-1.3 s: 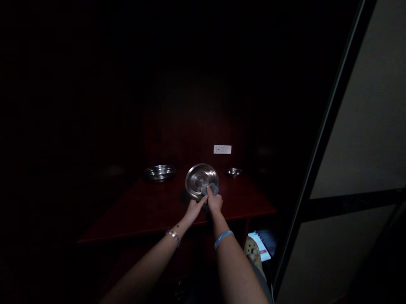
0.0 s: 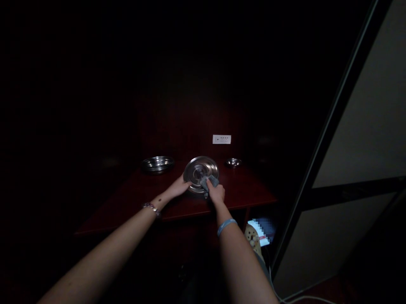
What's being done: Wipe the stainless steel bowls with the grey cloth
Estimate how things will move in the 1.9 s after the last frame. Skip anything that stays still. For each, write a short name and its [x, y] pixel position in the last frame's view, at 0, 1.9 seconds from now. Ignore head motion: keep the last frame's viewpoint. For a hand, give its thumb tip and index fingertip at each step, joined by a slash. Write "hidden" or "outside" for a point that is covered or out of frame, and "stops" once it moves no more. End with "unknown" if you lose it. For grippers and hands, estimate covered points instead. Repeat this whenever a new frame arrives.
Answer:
left hand: [195, 182]/[195, 172] [198, 187]/[199, 181]

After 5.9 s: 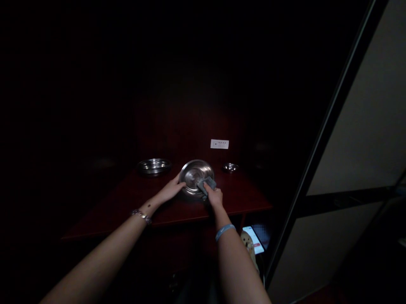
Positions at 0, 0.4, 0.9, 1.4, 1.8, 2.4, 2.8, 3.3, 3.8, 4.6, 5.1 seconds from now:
left hand: [188, 183]/[189, 171] [198, 187]/[187, 178] [181, 178]/[184, 174] [196, 188]/[195, 183] [188, 185]/[186, 177] unknown

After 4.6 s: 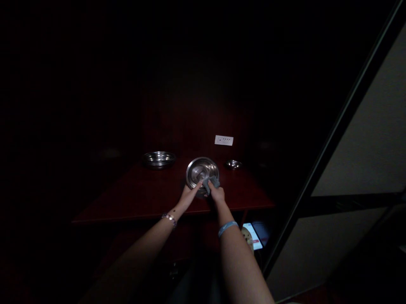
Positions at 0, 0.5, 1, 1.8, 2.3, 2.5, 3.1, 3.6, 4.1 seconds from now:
left hand: [202, 182]/[198, 176] [200, 185]/[199, 180] [200, 186]/[199, 180] [193, 180]/[193, 178] [203, 185]/[201, 178] [196, 182]/[196, 178] [202, 185]/[201, 180] [201, 181]/[200, 175] [197, 182]/[198, 180]

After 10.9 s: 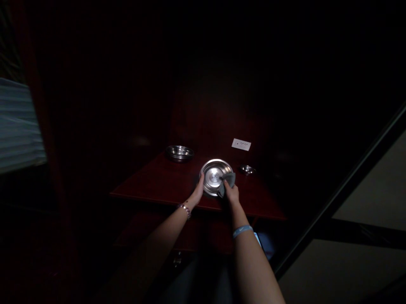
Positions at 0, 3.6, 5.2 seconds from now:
grey cloth: [227, 182] [234, 181] [236, 180]
left hand: [203, 172]/[209, 171] [216, 182]/[210, 174] [214, 179]/[206, 172]

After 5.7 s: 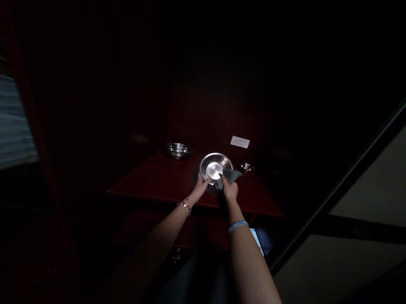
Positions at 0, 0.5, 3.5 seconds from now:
left hand: [211, 179]/[205, 169] [209, 177]/[207, 169] [211, 180]/[211, 180]

